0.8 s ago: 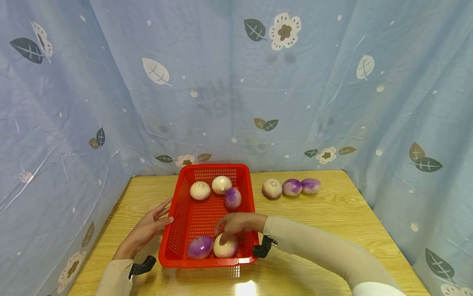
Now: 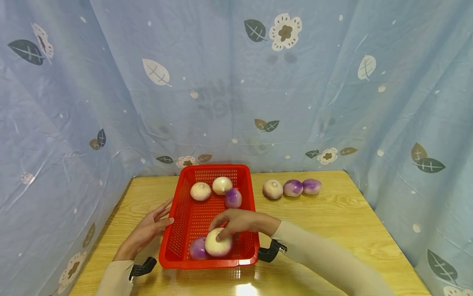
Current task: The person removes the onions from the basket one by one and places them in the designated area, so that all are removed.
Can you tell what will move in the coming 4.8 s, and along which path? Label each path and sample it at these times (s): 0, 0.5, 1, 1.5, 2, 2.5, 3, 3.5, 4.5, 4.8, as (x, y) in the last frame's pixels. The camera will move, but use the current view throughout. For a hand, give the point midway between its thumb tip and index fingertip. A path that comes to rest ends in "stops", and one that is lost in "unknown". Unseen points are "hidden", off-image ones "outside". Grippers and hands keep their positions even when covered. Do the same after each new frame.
white onion with purple base: (219, 243) (223, 229) (238, 216) (259, 201) (272, 197) (274, 204) (278, 207) (277, 210) stops
right hand: (215, 239) (222, 223) (238, 209) (262, 194) (274, 192) (277, 197) (279, 201) (279, 202) (285, 200) (284, 198)

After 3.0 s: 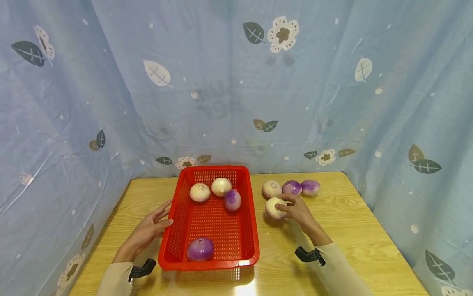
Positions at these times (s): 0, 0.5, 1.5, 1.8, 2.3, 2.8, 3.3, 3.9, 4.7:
right hand: (278, 202) (278, 203) (283, 201) (283, 198) (276, 194) (263, 194) (240, 199) (213, 212) (198, 224)

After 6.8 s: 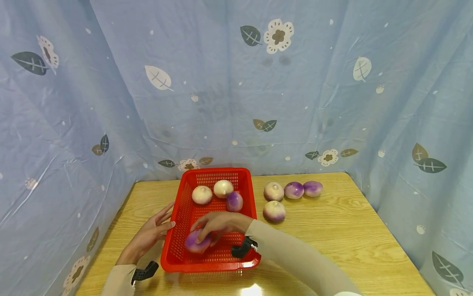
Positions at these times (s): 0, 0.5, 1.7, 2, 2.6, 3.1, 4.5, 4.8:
purple onion: (198, 241) (206, 227) (240, 209) (250, 206) (271, 200) (284, 201) (297, 208) (299, 209)
right hand: (194, 239) (204, 226) (239, 209) (249, 206) (273, 200) (284, 200) (298, 207) (300, 207)

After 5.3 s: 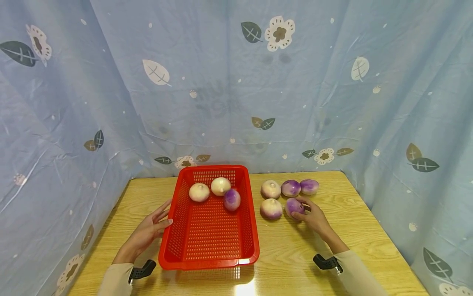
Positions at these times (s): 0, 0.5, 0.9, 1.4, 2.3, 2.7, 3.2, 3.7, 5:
right hand: (296, 207) (303, 197) (299, 184) (281, 173) (234, 178) (225, 185) (223, 192) (223, 199) (217, 199)

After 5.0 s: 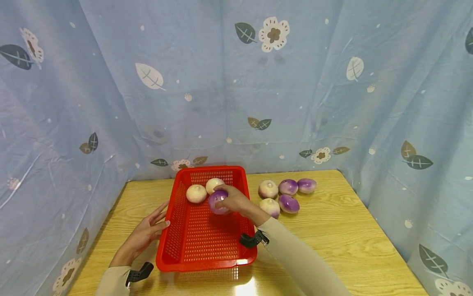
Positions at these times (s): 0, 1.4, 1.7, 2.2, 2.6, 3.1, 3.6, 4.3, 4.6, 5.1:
purple onion: (220, 201) (259, 195) (267, 194) (283, 195) (295, 198) (303, 200) (309, 201) (308, 203) (307, 202) (314, 202)
right hand: (214, 200) (256, 191) (266, 191) (281, 190) (293, 193) (302, 196) (311, 196) (313, 200) (317, 198) (315, 186)

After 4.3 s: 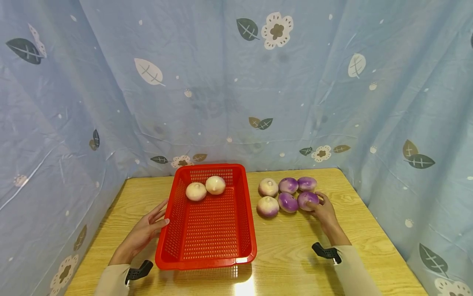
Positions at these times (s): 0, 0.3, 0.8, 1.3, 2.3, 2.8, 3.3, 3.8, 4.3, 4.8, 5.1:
right hand: (313, 198) (318, 197) (316, 185) (305, 171) (238, 167) (220, 171) (213, 175) (214, 175) (214, 182) stops

